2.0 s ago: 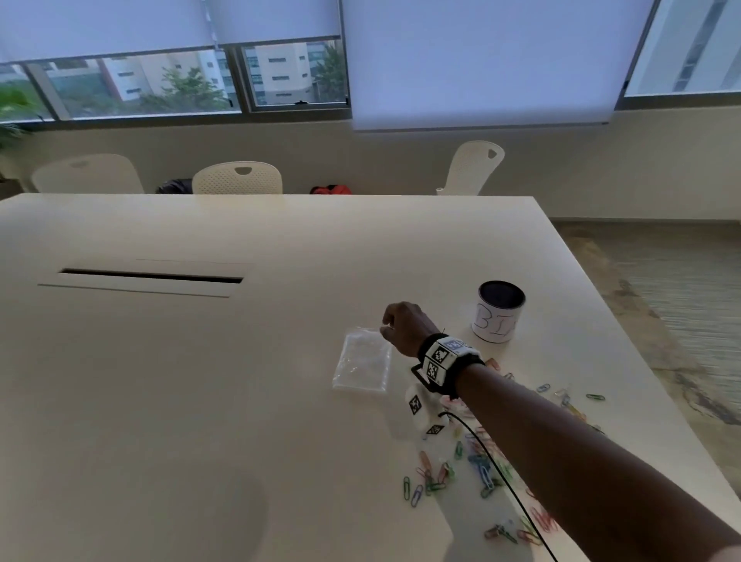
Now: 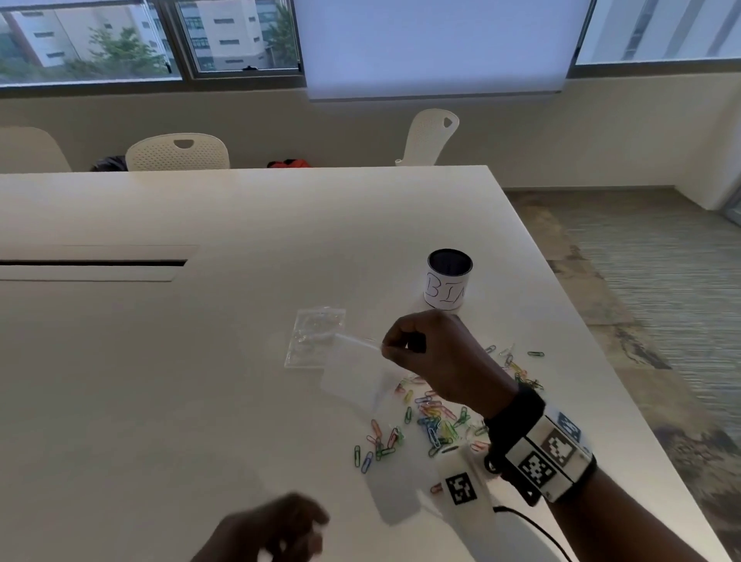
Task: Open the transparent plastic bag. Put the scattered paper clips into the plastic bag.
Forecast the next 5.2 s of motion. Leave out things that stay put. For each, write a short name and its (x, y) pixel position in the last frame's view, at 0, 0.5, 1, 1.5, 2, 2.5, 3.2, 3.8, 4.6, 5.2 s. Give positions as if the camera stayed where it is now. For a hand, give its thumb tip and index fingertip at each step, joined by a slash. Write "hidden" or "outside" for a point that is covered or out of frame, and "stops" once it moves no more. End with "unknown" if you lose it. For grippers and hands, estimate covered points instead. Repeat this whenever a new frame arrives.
small transparent zip bag: hidden (382, 364) (395, 353) (395, 342) (392, 336) (391, 344) (389, 342) (389, 337) (364, 357) (360, 361)

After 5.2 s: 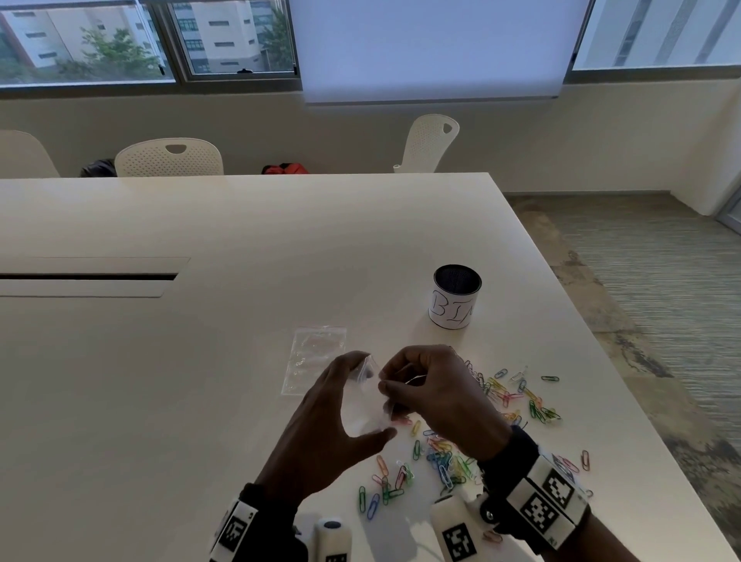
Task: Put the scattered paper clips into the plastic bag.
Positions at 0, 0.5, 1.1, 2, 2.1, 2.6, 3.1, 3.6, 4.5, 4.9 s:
small transparent zip bag: (366, 397) (332, 400) (345, 405) (353, 414) (352, 415) (355, 410) (351, 409) (351, 403) stops
small bunch of paper clips: hidden hidden hidden hidden hidden (395, 382) (362, 381) hidden hidden hidden
left hand: (394, 433)/(370, 358) (344, 427)/(336, 383) (359, 432)/(349, 384) (369, 439)/(355, 393) (369, 440)/(355, 391) (372, 437)/(359, 388) (369, 434)/(356, 387) (370, 429)/(355, 385) (372, 430)/(360, 382) (372, 430)/(359, 380)
right hand: (384, 387)/(385, 382) (390, 355)/(377, 354) (394, 405)/(380, 398) (407, 404)/(407, 411) (412, 402)/(410, 407) (400, 384)/(399, 375) (374, 384)/(366, 372) (468, 344)/(457, 333) (422, 427)/(408, 401) (425, 405)/(418, 409)

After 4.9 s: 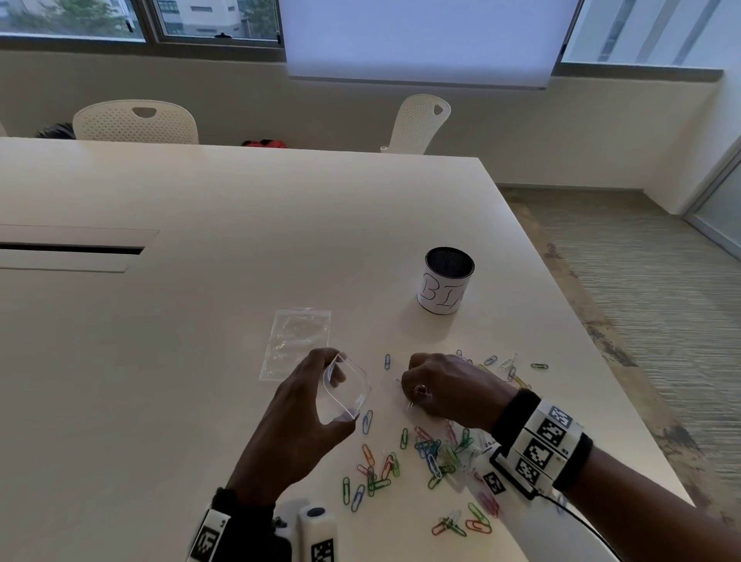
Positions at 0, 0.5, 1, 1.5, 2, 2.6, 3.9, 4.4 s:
small transparent zip bag: (343, 389) (344, 394) (341, 395) (332, 392) (330, 393) (335, 393) (373, 398) (372, 397)
pile of colored paper clips: (438, 443) (438, 443) (438, 443) (438, 443) (464, 408) (442, 425) (445, 450) (445, 450)
small bunch of paper clips: hidden (408, 378) (349, 377) hidden hidden hidden hidden hidden
small bunch of paper clips: hidden hidden hidden hidden hidden hidden (409, 361) (377, 368)
left hand: (360, 418)/(348, 365) (363, 422)/(349, 369) (363, 419)/(348, 372) (349, 416)/(336, 367) (346, 420)/(334, 369) (349, 417)/(339, 364) (392, 425)/(377, 367) (388, 422)/(374, 373)
right hand: (414, 392)/(407, 396) (415, 379)/(411, 371) (353, 377)/(343, 364) (376, 425)/(367, 403) (362, 496)/(344, 474) (416, 459)/(397, 380) (416, 374)/(412, 364) (388, 373)/(378, 360)

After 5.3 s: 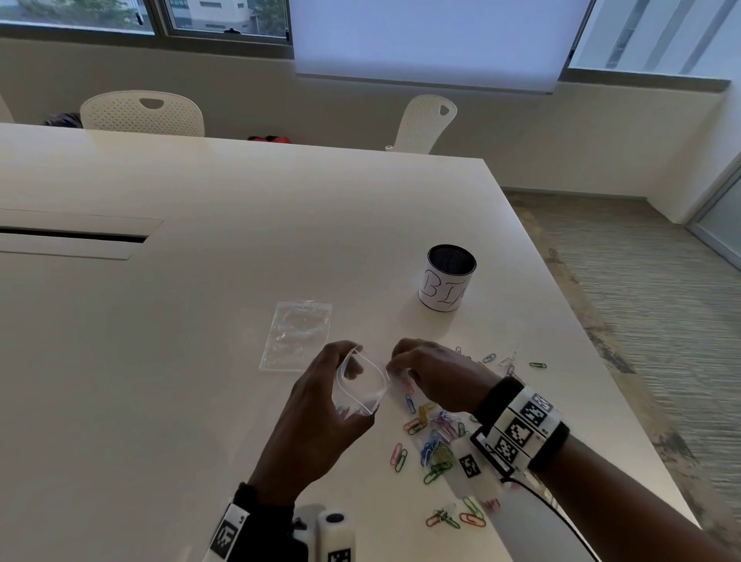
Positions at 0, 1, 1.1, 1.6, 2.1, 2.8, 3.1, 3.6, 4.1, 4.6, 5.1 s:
small transparent zip bag: (359, 384) (365, 387) (367, 385) (361, 385) (364, 391) (357, 392) (362, 390) (366, 392) (370, 390) (371, 388) (383, 387)
pile of colored paper clips: (440, 435) (457, 447) (457, 447) (456, 441) (456, 441) (456, 441) (456, 441) (456, 441) (456, 441) (469, 437) (465, 441)
small bunch of paper clips: hidden hidden hidden (420, 437) (427, 390) (358, 371) hidden hidden hidden hidden hidden
left hand: (377, 409)/(364, 356) (380, 412)/(368, 358) (379, 411)/(369, 357) (375, 411)/(364, 354) (378, 415)/(367, 358) (375, 413)/(363, 368) (374, 416)/(367, 362) (377, 421)/(370, 372) (379, 415)/(372, 366) (380, 415)/(373, 365) (393, 411)/(385, 362)
right hand: (411, 371)/(387, 370) (427, 476)/(401, 412) (424, 463)/(400, 415) (420, 432)/(412, 428) (430, 390)/(425, 377) (368, 369)/(355, 358) (418, 344)/(411, 332) (503, 358)/(489, 348) (469, 357)/(448, 348) (465, 418)/(446, 375) (460, 387)/(450, 390)

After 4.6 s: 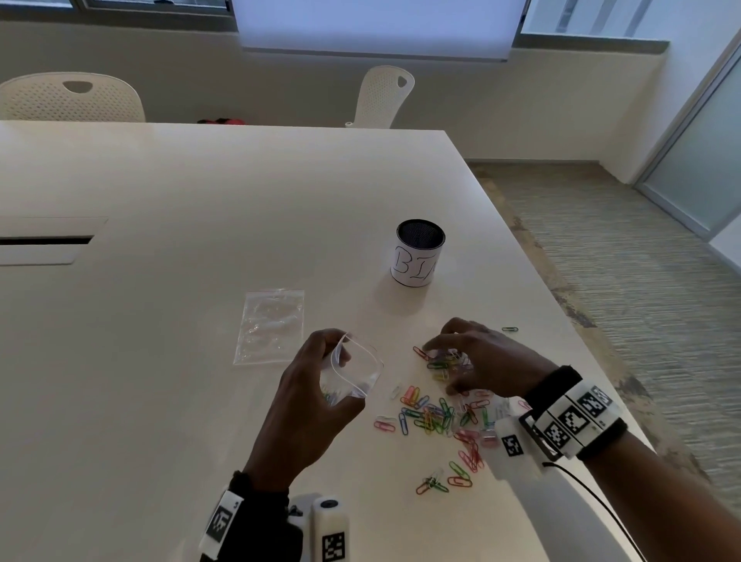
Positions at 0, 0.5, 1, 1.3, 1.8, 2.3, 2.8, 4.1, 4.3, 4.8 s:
small transparent zip bag: (351, 370) (363, 367) (365, 364) (363, 364) (363, 365) (364, 366) (366, 367) (369, 370) stops
small bunch of paper clips: hidden (433, 367) (435, 350) (384, 343) hidden hidden hidden hidden hidden hidden
small bunch of paper clips: hidden hidden hidden hidden hidden hidden hidden (416, 348) (397, 358) (369, 351)
left hand: (362, 395)/(350, 347) (374, 390)/(362, 343) (377, 387)/(363, 340) (379, 385)/(363, 340) (378, 388)/(363, 341) (379, 388)/(362, 340) (380, 388)/(364, 342) stops
right hand: (445, 388)/(424, 348) (438, 359)/(429, 363) (443, 349)/(439, 343) (390, 343)/(386, 335) (414, 327)/(408, 316) (405, 379)/(404, 370) (443, 418)/(422, 360) (426, 357)/(416, 345) (402, 357)/(390, 350) (380, 347)/(370, 338)

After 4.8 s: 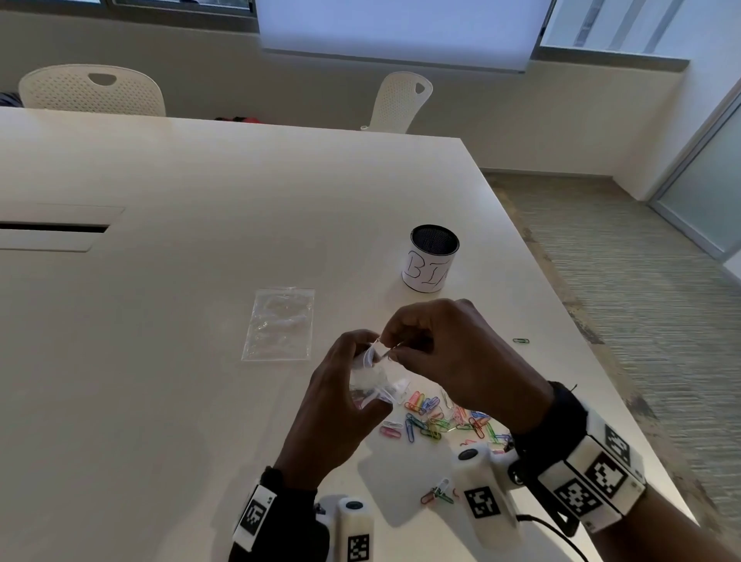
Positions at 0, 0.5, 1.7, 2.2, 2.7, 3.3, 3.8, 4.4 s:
pile of colored paper clips: (457, 423) (457, 423) (443, 419) (473, 424) stops
small bunch of paper clips: hidden hidden hidden hidden (440, 394) (392, 358) hidden hidden
right hand: (392, 351)/(383, 341) (415, 340)/(410, 335) (422, 430)/(409, 399) (424, 416)/(415, 412) (443, 395)/(438, 391) (400, 365)/(391, 352) (463, 344)/(457, 337) (538, 349)/(520, 340)

